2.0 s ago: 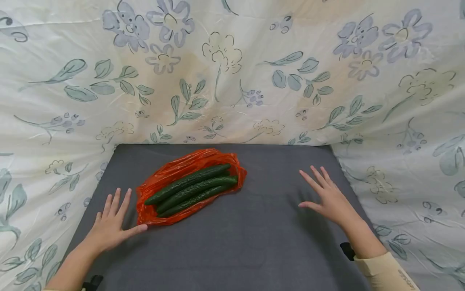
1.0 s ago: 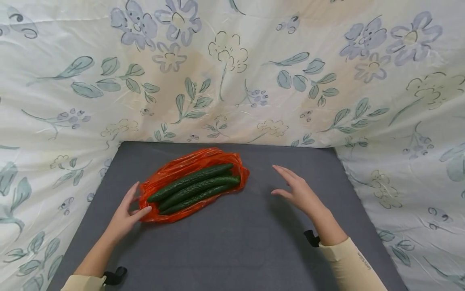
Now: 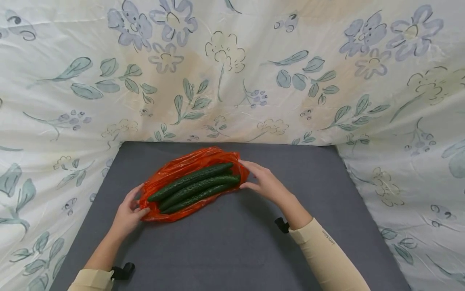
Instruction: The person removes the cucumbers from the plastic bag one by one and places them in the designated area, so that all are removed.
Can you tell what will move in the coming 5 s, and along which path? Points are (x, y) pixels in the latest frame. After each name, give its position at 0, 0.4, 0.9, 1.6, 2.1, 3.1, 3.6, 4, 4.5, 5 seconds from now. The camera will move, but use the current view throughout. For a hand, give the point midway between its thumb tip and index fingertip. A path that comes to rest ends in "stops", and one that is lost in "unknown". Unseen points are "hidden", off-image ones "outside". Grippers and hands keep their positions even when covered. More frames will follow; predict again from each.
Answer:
dark green cucumber: (190, 178) (190, 178) (190, 178) (190, 178) (190, 178) (187, 176) (206, 163) (228, 156) (249, 154) (272, 152)
right hand: (241, 175) (226, 173) (212, 171) (197, 170) (196, 177) (194, 173) (215, 162) (236, 157) (257, 155) (281, 152)

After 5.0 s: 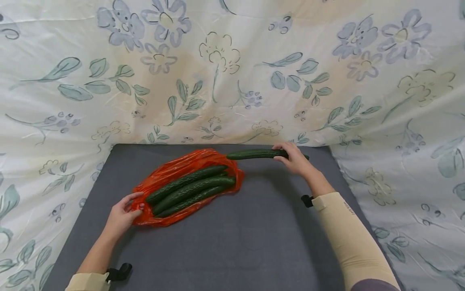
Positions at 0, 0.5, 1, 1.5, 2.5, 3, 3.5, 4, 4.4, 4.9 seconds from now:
dark green cucumber: (267, 154) (280, 154) (282, 159) stops
right hand: (276, 154) (288, 154) (288, 159) (287, 161) (275, 152) (265, 153) (251, 155) (235, 160) (216, 170) (202, 182)

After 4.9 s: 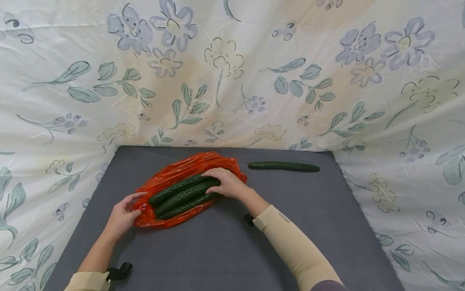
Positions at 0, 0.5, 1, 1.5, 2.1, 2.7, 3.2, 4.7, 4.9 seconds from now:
curved dark green cucumber: (194, 191) (195, 191) (194, 191) (193, 185) (197, 178) (225, 165) (247, 160) (287, 171) (287, 172)
right hand: (205, 184) (201, 190) (200, 189) (198, 183) (206, 175) (231, 165) (254, 162) (292, 172) (292, 173)

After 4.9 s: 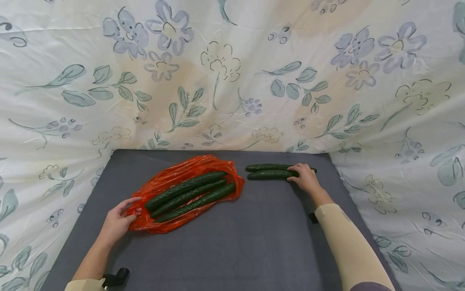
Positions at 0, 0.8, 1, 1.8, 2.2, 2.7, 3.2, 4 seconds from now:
right hand: (290, 175) (274, 163) (269, 163) (235, 164) (212, 172) (197, 177) (196, 179) (197, 182)

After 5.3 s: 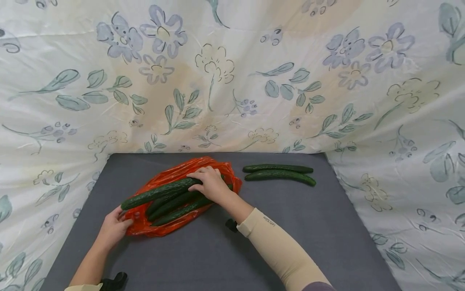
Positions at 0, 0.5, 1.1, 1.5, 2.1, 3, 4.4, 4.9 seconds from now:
bumpy dark green cucumber: (173, 188) (176, 188) (185, 186) (190, 185) (199, 183) (211, 182) (233, 179) (239, 178)
right hand: (188, 183) (192, 183) (202, 181) (207, 180) (215, 180) (230, 181) (250, 178) (256, 178)

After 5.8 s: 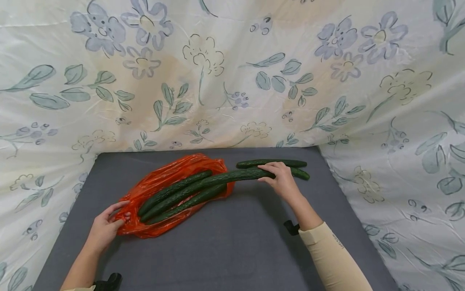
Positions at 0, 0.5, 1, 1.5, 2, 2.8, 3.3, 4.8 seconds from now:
bumpy dark green cucumber: (244, 174) (251, 173) (258, 174) (266, 173) (272, 173) (276, 173) (276, 175) (275, 177)
right hand: (261, 174) (268, 173) (275, 174) (283, 174) (287, 175) (292, 175) (291, 176) (289, 179)

